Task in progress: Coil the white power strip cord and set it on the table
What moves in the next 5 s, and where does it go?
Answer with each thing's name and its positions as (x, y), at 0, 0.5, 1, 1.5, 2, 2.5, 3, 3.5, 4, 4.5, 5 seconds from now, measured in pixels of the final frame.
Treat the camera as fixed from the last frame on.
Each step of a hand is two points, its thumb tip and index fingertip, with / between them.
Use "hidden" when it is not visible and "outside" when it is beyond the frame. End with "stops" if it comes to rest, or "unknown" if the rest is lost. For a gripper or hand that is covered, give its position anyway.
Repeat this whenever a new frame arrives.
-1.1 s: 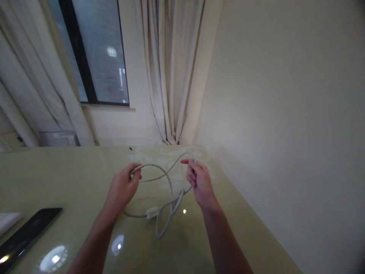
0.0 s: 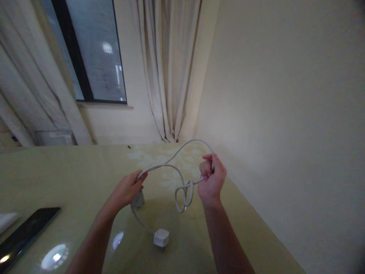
white power strip with cord: (171, 183) (157, 180) (155, 180) (144, 178) (155, 172) (158, 170) (163, 173) (165, 181) (161, 177) (162, 185) (162, 190)
left hand: (148, 173)/(145, 183) (145, 166)/(141, 173) (137, 163)/(134, 170) (128, 164)/(121, 173) (130, 159)/(138, 165) (130, 161)/(141, 166) (134, 158)/(152, 170) (154, 165)/(155, 167) (150, 166)/(156, 163) (144, 161)/(148, 163) (126, 165)/(148, 169)
right hand: (215, 154)/(204, 159) (186, 158)/(194, 146) (167, 182)/(166, 181) (174, 164)/(172, 160) (198, 151)/(197, 154) (204, 151)/(201, 149) (214, 165)/(209, 174) (169, 186)/(190, 197) (165, 172)/(170, 161) (170, 174)/(168, 163) (179, 171)/(179, 165)

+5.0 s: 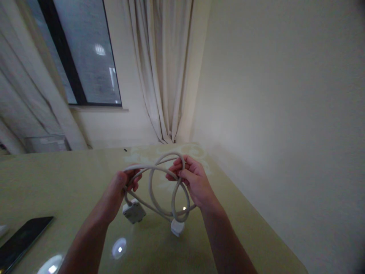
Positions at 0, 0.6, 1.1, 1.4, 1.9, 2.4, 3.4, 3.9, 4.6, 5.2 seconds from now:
white power strip with cord: (160, 192) (168, 188) (170, 184) (175, 187) (182, 193) (182, 191) (170, 177) (166, 198) (171, 196) (166, 205)
left hand: (121, 168)/(145, 171) (129, 163)/(130, 159) (117, 161)/(117, 160) (128, 166)/(129, 165) (155, 179)/(159, 178) (176, 198)/(180, 202) (156, 182)/(154, 181) (161, 178)/(160, 176) (154, 179)/(150, 189) (156, 183)/(157, 181)
right hand: (176, 171)/(176, 165) (188, 165)/(180, 166) (182, 163)/(186, 162) (189, 160)/(195, 156) (189, 157)/(194, 155) (194, 153)/(198, 152) (196, 155)/(192, 160) (161, 180)/(163, 159) (198, 152)/(204, 154) (155, 180)/(170, 181)

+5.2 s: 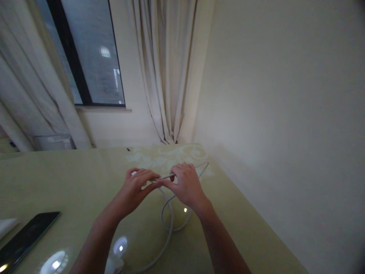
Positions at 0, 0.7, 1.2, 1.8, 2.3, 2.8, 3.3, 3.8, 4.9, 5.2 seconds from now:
white power strip with cord: (168, 204) (173, 219) (171, 201) (173, 199) (174, 191) (170, 188) (170, 190) (171, 191) (165, 193) (165, 198)
left hand: (158, 182)/(159, 181) (149, 181)/(151, 180) (131, 203)/(136, 200) (129, 203)/(128, 187) (172, 223)/(176, 221) (160, 204)/(169, 198) (161, 203)/(166, 195) (166, 203)/(161, 204) unknown
right hand: (157, 179)/(171, 181) (169, 186)/(177, 194) (196, 190)/(197, 200) (194, 187)/(192, 193) (184, 191)/(178, 186) (175, 202)/(169, 203) (169, 211)/(165, 211) (166, 219)/(163, 219) (168, 218)/(161, 216) (162, 226)/(158, 222)

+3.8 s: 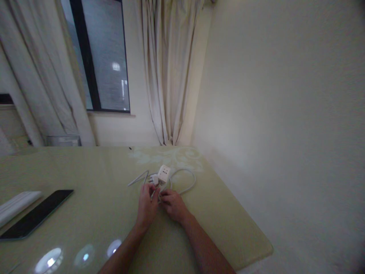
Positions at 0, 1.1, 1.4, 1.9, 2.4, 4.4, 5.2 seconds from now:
white power strip with cord: (164, 180) (159, 182) (159, 184) (159, 182) (158, 183) (132, 196) (155, 182)
right hand: (159, 204)/(156, 204) (160, 202)/(154, 200) (154, 209)/(152, 205) (156, 200)/(152, 196) (153, 210)/(153, 209) (202, 163)/(206, 168) (165, 172)/(175, 151)

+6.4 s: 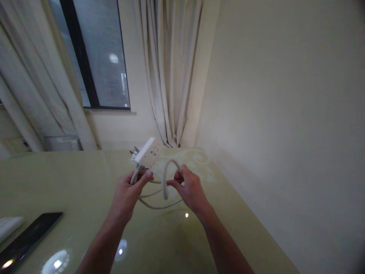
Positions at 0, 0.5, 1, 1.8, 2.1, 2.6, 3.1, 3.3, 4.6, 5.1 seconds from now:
white power strip with cord: (155, 175) (160, 197) (140, 181) (167, 197) (165, 209) (150, 199) (148, 199) (153, 202) (161, 233) (155, 212)
left hand: (154, 174)/(150, 178) (157, 185)/(152, 187) unknown
right hand: (166, 180)/(176, 179) (187, 195)/(179, 183) (163, 205)/(169, 214) (232, 155)/(222, 162) (236, 152)/(224, 166) (221, 163)/(223, 166) (166, 213)/(148, 239) (160, 194)/(150, 202) (224, 189)/(225, 199) (174, 198)/(175, 202)

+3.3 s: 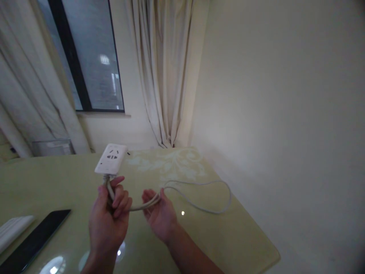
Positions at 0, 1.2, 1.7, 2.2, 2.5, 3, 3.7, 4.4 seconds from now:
white power strip with cord: (154, 192) (160, 218) (155, 203) (171, 206) (163, 213) (162, 218) (153, 217) (152, 216)
left hand: (108, 179)/(122, 178) (97, 205)/(99, 212) (142, 185)/(143, 182) (167, 195)/(167, 195) (163, 196)/(161, 194) (170, 206)/(166, 200) (158, 197)/(152, 197) (161, 197)/(154, 199)
right hand: (159, 187)/(151, 193) (212, 180)/(213, 188) (170, 191)/(172, 194) (161, 196)/(161, 193) (167, 190)/(155, 200) (171, 186)/(165, 202) (160, 209)/(161, 185) (169, 194)/(163, 187)

